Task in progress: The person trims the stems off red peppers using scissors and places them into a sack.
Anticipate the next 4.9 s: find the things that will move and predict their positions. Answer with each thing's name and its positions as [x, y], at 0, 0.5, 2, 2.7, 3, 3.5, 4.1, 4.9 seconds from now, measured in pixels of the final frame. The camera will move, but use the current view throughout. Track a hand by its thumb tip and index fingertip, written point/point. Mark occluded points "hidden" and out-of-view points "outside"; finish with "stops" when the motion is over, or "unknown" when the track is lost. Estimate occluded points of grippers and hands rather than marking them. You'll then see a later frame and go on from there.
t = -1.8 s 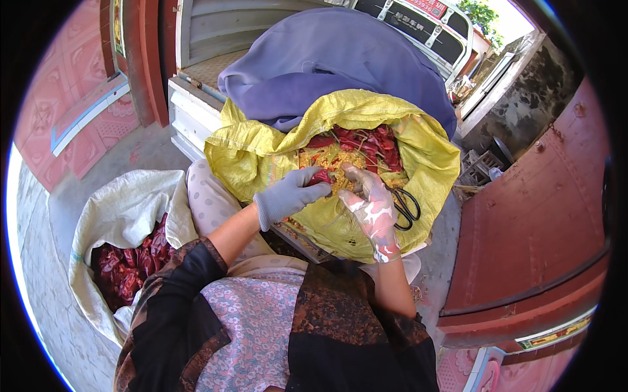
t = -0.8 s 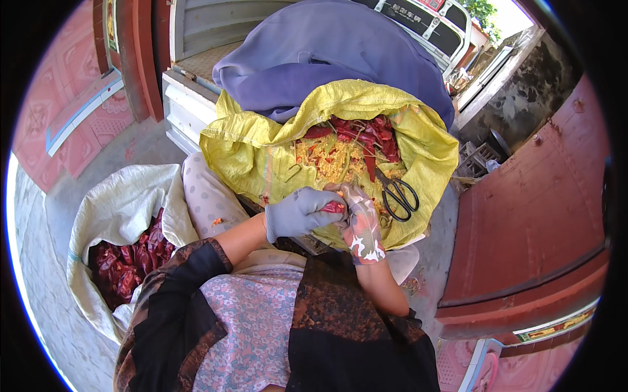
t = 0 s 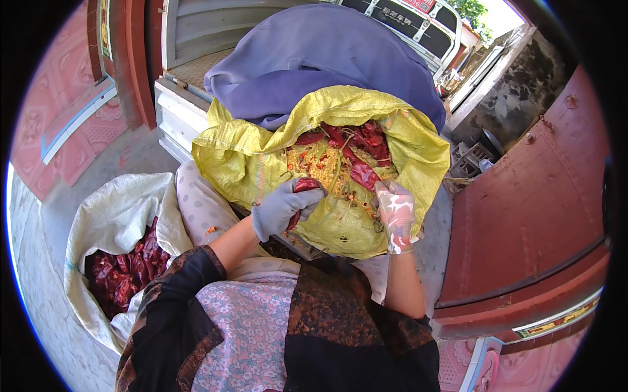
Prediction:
bunch of dark red peppers: [304, 188] [312, 186] [302, 187] [321, 204] [308, 182] [306, 193] [314, 195] [287, 187]
left hand: [321, 192]/[323, 195] [331, 188]/[333, 190] [318, 196]/[320, 191] [331, 208]/[331, 195] [324, 200]/[323, 178] [326, 209]/[329, 188] [332, 208]/[327, 203] [304, 198]/[300, 203]
right hand: [374, 183]/[374, 190] [316, 219]/[324, 209] [360, 196]/[364, 179] [343, 197]/[347, 200] [333, 187]/[334, 184] [326, 195]/[327, 186] [334, 184]/[333, 185] [334, 166]/[337, 163]

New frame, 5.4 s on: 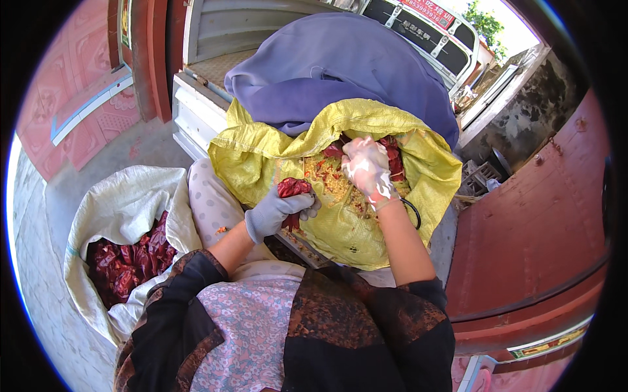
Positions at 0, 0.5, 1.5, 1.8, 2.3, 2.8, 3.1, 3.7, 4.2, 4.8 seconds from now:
bunch of dark red peppers: [293, 190] [325, 185] [329, 200] [329, 206] [314, 190] [307, 187] [323, 185] [359, 175] [357, 156] [351, 175]
long dark red pepper: hidden hidden hidden hidden hidden hidden [388, 176] [375, 210] stops
left hand: [312, 197]/[315, 203] [338, 198]/[342, 189] [345, 217]/[346, 206] [348, 220]/[349, 209] [329, 207]/[327, 205] [323, 201]/[327, 199] [341, 199]/[350, 189] [378, 185]/[382, 180] [371, 167]/[370, 160] [366, 198]/[366, 184]
right hand: [346, 153]/[349, 154] [337, 203]/[344, 208] [352, 196]/[351, 193] [368, 188]/[357, 187] [364, 167]/[365, 156] [371, 144]/[376, 145] [400, 146]/[399, 144] [403, 149]/[402, 143] [378, 183]/[388, 169] [377, 184]/[379, 170]

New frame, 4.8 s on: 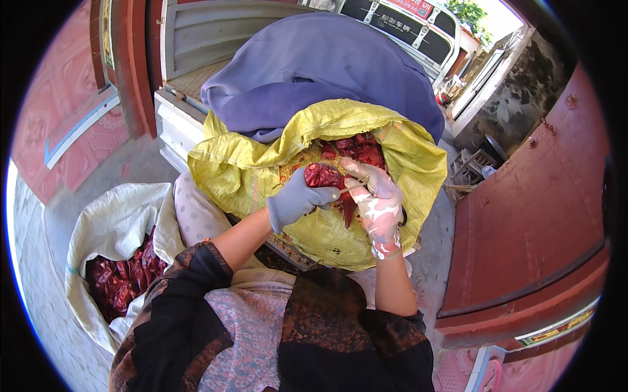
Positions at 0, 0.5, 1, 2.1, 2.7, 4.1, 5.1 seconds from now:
black-handled scissors: [388, 210] [388, 210] [388, 210] hidden hidden [359, 232] [335, 247]
bunch of dark red peppers: [324, 176] [305, 203] [277, 203] hidden hidden hidden hidden
bunch of red and orange-red peppers: hidden hidden hidden hidden [318, 190] [297, 182] [296, 196]
left hand: [340, 198]/[341, 184] [325, 220]/[331, 215] [294, 215]/[299, 211] [132, 270]/[113, 257] [150, 252]/[139, 223] [294, 194]/[310, 185] [290, 200]/[307, 194]
right hand: [350, 183]/[350, 168] [327, 208]/[330, 199] [325, 175]/[317, 179] [335, 150]/[340, 141] [337, 190]/[332, 187] [371, 249]/[355, 252] [367, 233]/[326, 264]

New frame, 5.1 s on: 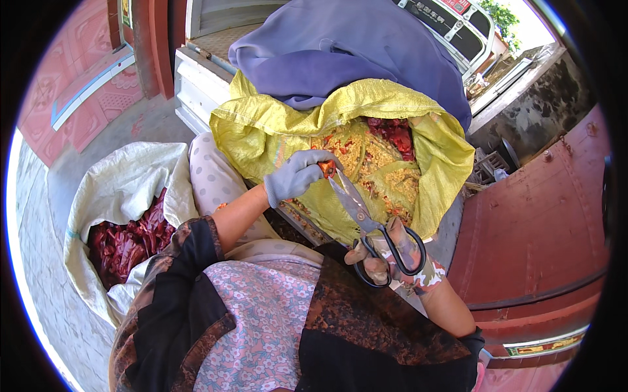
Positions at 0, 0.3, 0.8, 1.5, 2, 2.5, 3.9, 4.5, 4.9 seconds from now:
black-handled scissors: [367, 225] [358, 219] [356, 209] [357, 220] [353, 194] [378, 195] [408, 186] stops
bunch of red and orange-red peppers: [327, 169] [322, 164] [320, 162] [313, 157] [320, 169] [310, 172] [312, 184] [294, 186] [299, 162]
left hand: [320, 172]/[337, 167] [315, 174]/[326, 172] [317, 171]/[309, 178] [309, 164]/[307, 170] [314, 177]/[309, 183] [301, 182]/[317, 186] [317, 202]/[327, 184] [312, 204]/[308, 198] [318, 180]/[318, 183]
right hand: [400, 216]/[352, 242] [391, 213]/[342, 253] [391, 209]/[350, 228] [368, 227]/[348, 232] [344, 228]/[374, 202] [370, 215]/[395, 208] [331, 174]/[333, 175] [393, 134]/[400, 127] [335, 113]/[340, 102]

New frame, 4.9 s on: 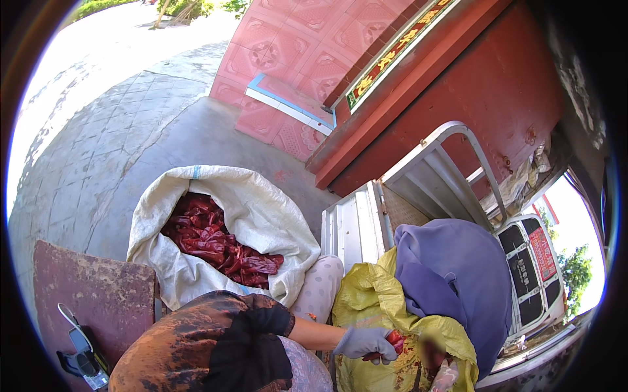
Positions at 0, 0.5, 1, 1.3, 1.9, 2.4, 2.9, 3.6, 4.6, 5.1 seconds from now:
bunch of red and orange-red peppers: [394, 342] [401, 347] [385, 343] [392, 349] [390, 356] [387, 360] [388, 367] [392, 355] stops
left hand: [394, 358]/[392, 360] [408, 373]/[407, 384] [392, 348]/[395, 353] [401, 352]/[404, 361] [393, 365]/[396, 365] [385, 376]/[380, 374] [388, 377]/[388, 379] [392, 365]/[385, 366] [391, 367]/[390, 367] [396, 369]/[389, 370]
right hand: [420, 324]/[428, 319] [420, 318]/[427, 313] [447, 365]/[447, 361] [416, 368]/[423, 362] [379, 376]/[383, 373] [391, 369]/[400, 365] [408, 371]/[400, 365] [419, 365]/[425, 356] [397, 366]/[401, 359] [399, 364]/[405, 361]

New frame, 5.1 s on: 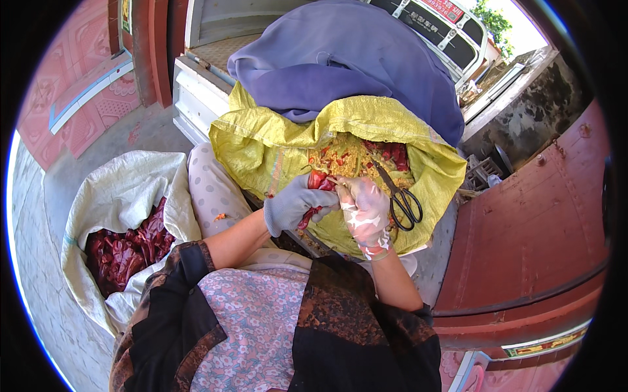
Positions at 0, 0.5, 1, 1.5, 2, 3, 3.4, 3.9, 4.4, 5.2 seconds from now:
black-handled scissors: [398, 198] [398, 198] [398, 198] [398, 198] [396, 195] [360, 217] [359, 220] [357, 222] [388, 207] [391, 198]
bunch of red and orange-red peppers: [320, 183] [320, 184] [319, 183] [319, 182] [318, 183] [311, 183] [311, 183] [310, 184] [301, 187] [113, 227]
left hand: [337, 198]/[331, 204] [335, 194]/[332, 196] [336, 191]/[329, 197] [334, 187]/[330, 193] [327, 189]/[324, 200] [319, 196]/[319, 198] [321, 201]/[323, 199] [322, 199]/[320, 199] [309, 199]/[312, 202] [122, 223]/[119, 221]
right hand: [339, 187]/[342, 179] [347, 175]/[346, 178] [339, 178]/[340, 184] [350, 179]/[346, 173] [405, 208]/[410, 199] [350, 252]/[378, 217] [348, 246]/[379, 226] [349, 244]/[375, 232] [380, 223]/[402, 221] [400, 189]/[407, 184]

